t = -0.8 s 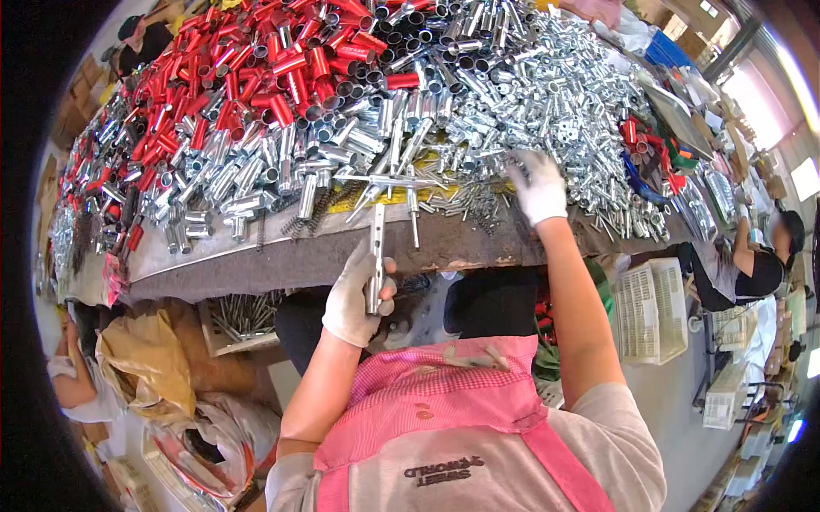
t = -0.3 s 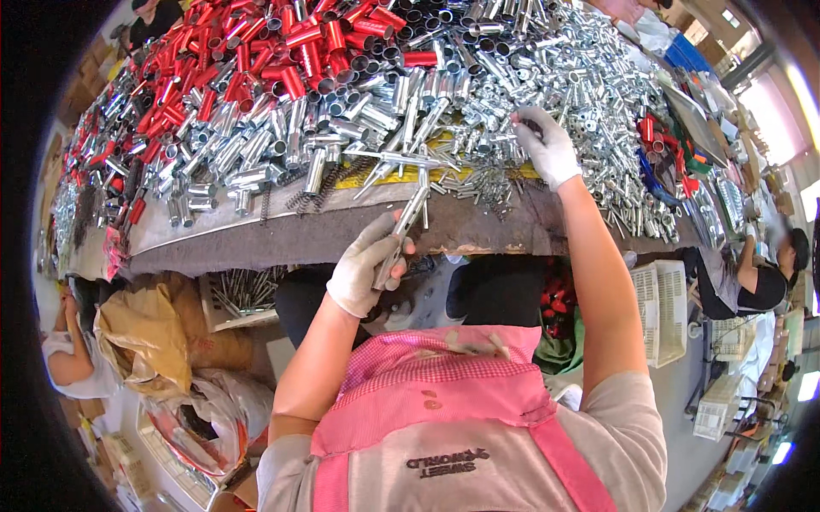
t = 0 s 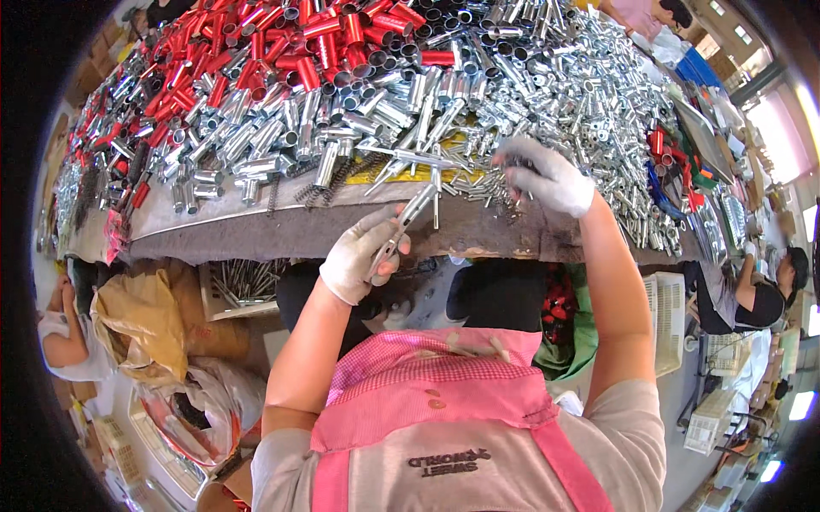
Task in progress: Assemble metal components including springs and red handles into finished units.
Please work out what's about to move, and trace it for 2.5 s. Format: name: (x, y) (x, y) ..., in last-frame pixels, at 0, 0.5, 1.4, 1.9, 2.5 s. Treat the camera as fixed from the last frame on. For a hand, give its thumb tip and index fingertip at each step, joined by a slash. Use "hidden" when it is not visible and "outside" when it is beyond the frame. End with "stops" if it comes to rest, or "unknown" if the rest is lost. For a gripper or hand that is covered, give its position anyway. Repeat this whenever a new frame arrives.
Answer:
slotted silver metal bar with holes: (401, 230) (440, 250) (384, 231) (398, 230) (421, 284)
small silver metal insert: (512, 161) (477, 236) (396, 200) (417, 194) hidden
silver metal tube: hidden hidden (485, 57) (498, 131) (470, 260)
left hand: (392, 224)/(406, 211) (420, 256)/(430, 241) (375, 231)/(382, 220) (383, 221)/(397, 219) (413, 273)/(419, 268)
right hand: (509, 173)/(497, 162) (460, 264)/(445, 243) (478, 69)/(494, 60) (477, 141)/(475, 121) (490, 211)/(474, 216)

